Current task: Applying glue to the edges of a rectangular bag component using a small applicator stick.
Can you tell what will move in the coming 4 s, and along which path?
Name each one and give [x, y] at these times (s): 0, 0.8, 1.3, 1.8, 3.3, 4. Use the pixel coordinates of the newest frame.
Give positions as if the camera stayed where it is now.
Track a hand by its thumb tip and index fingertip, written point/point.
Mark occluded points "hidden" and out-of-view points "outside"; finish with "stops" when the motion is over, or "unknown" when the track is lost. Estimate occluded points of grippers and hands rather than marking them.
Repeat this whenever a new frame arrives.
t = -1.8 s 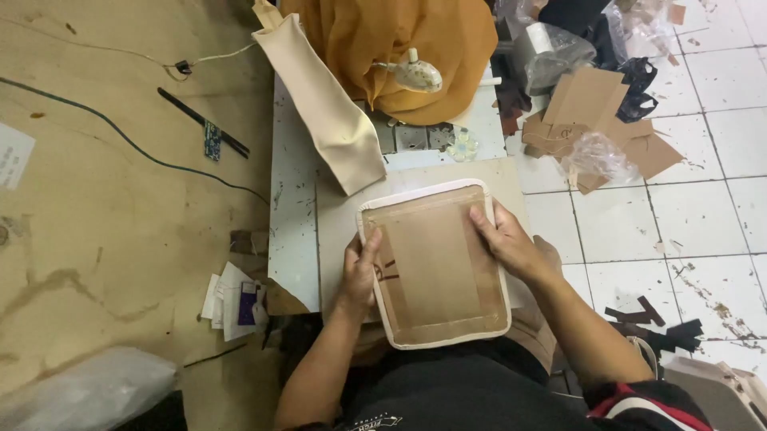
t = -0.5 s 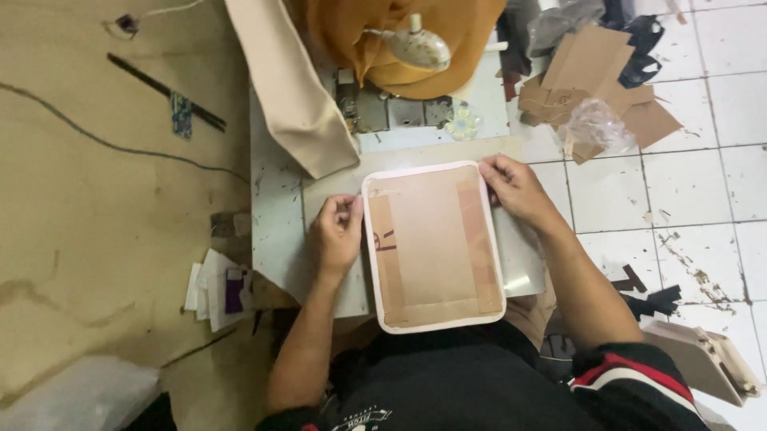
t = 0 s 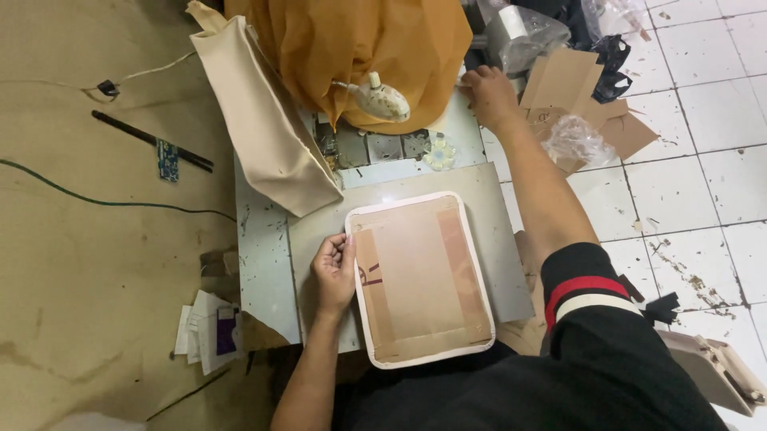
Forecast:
small white applicator stick: [460, 81] [427, 93] [464, 40] [426, 17] [460, 141] [443, 140]
left hand: [352, 240]/[355, 239] [346, 237]/[350, 236] [348, 241]/[352, 243] [348, 241]/[352, 244] [355, 241]/[358, 227] [350, 239]/[356, 224]
right hand: [462, 85]/[462, 80] [430, 78]/[429, 82] [459, 51]/[457, 50] [428, 22]/[429, 37] [458, 145]/[454, 138] [447, 144]/[440, 136]

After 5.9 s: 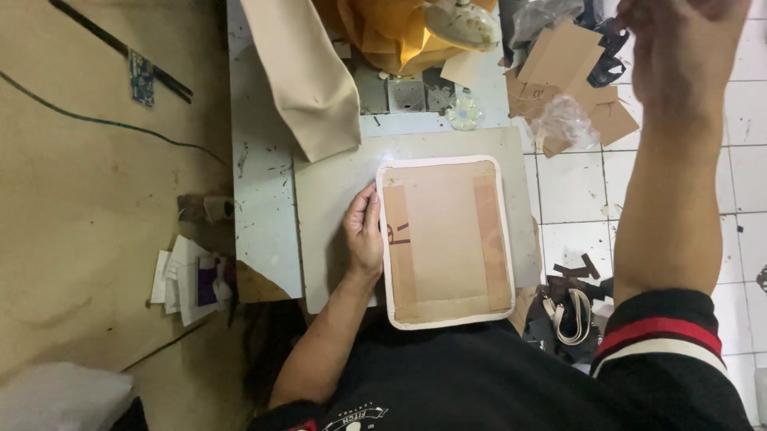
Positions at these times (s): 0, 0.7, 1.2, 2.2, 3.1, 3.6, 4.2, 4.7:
small white applicator stick: hidden [400, 159] [395, 161] [391, 189] [394, 212] [499, 117] [483, 104] [485, 109]
left hand: [375, 198]/[380, 183] [375, 193]/[379, 176] [374, 195]/[378, 177] [372, 201]/[375, 181] [372, 202]/[374, 178] [369, 241]/[372, 221] [383, 263]/[382, 253] [379, 265]/[380, 255]

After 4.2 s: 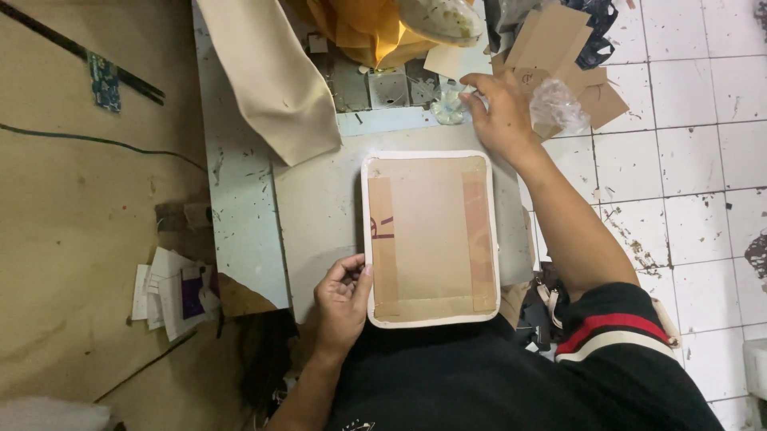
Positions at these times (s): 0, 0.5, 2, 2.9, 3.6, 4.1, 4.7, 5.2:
rectangular tan bag panel with white piping: [430, 238] [430, 239] [423, 237] [422, 234] [415, 235] [412, 236] stops
small white applicator stick: [469, 96] [471, 102] [408, 193] [376, 226] [375, 265] [375, 293] [374, 318] [375, 269]
left hand: [371, 269]/[370, 258] [367, 271]/[368, 260] [365, 295]/[365, 274] [369, 322]/[371, 305] [361, 321]/[365, 304] stops
right hand: [465, 96]/[462, 81] [474, 92]/[473, 83] [418, 182]/[415, 163] [378, 223]/[375, 207] [380, 264]/[373, 249] [379, 292]/[373, 277] [376, 318]/[368, 304] [382, 327]/[370, 322]

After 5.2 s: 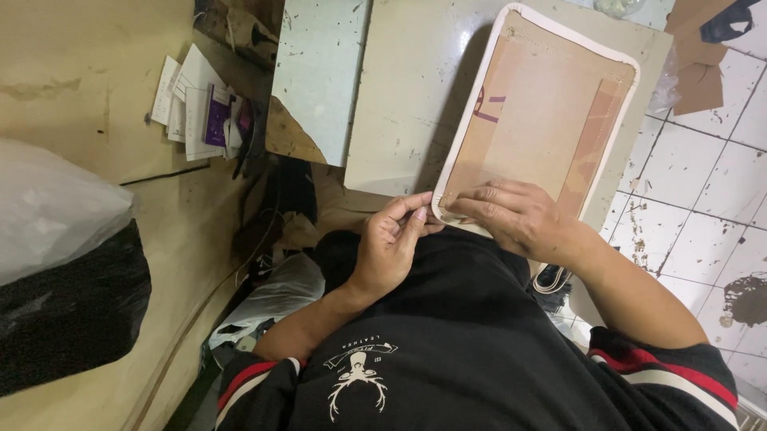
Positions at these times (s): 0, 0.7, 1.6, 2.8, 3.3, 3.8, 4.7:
rectangular tan bag panel with white piping: [535, 127] [539, 130] [541, 129] [560, 143] [556, 141] [557, 143] [551, 138]
small white applicator stick: [476, 151] [509, 71] [540, 71] outside outside outside outside
left hand: [422, 209]/[433, 192] [419, 205]/[430, 191] [431, 228]/[432, 214] [451, 120]/[456, 126] [440, 130]/[437, 100] [446, 134]/[435, 95] [444, 127]/[439, 92]
right hand: [467, 217]/[451, 208] [524, 68]/[521, 41] [546, 67]/[541, 42] outside outside outside outside

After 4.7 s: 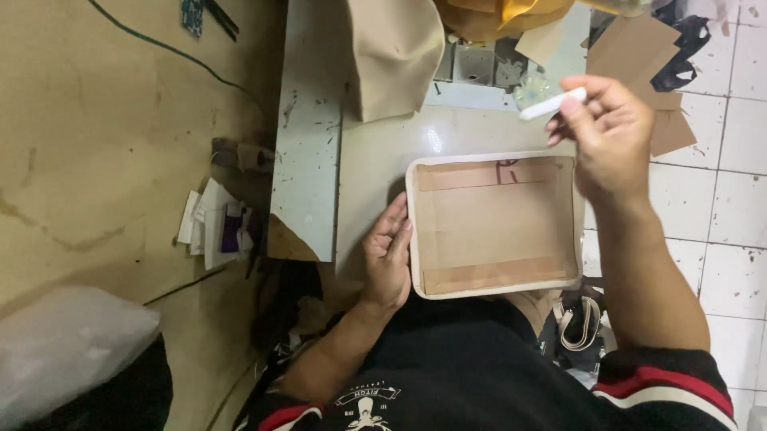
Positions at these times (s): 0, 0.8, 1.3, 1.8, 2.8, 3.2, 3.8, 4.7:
rectangular tan bag panel with white piping: [495, 224] [491, 223] [489, 223] [488, 225] [482, 228] stops
small white applicator stick: [552, 104] [424, 167] [425, 195] [425, 215] [424, 269] [425, 282] [417, 295] [429, 277]
left hand: [409, 224]/[402, 196] [407, 224]/[401, 194] [398, 222]/[402, 194] [378, 235]/[396, 213] [372, 274]/[401, 254] [370, 274]/[400, 254] [366, 271]/[396, 250] [361, 269]/[390, 248]
right hand: [561, 99]/[558, 86] [427, 163]/[424, 148] [427, 192]/[423, 177] [430, 215]/[425, 198] [425, 270]/[421, 255] [429, 283]/[424, 270] [436, 299]/[422, 295] [453, 283]/[440, 274]

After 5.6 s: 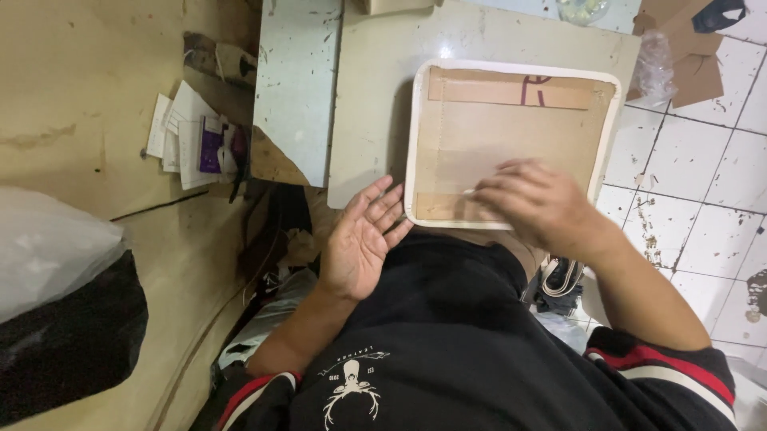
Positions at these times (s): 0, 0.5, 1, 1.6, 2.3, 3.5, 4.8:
rectangular tan bag panel with white piping: [509, 146] [503, 150] [498, 154] [506, 133] [503, 139] [496, 136] [493, 133]
small white applicator stick: [470, 194] outside outside outside outside [437, 29] [436, 98]
left hand: [360, 198]/[387, 179] [475, 218]/[481, 208] [440, 179]/[447, 173] [434, 145]/[427, 144] [422, 135]/[422, 119] [382, 123]/[413, 101] [379, 123]/[410, 102]
right hand: [496, 209]/[473, 197] outside outside outside outside [444, 22]/[444, 9] [439, 96]/[437, 75]

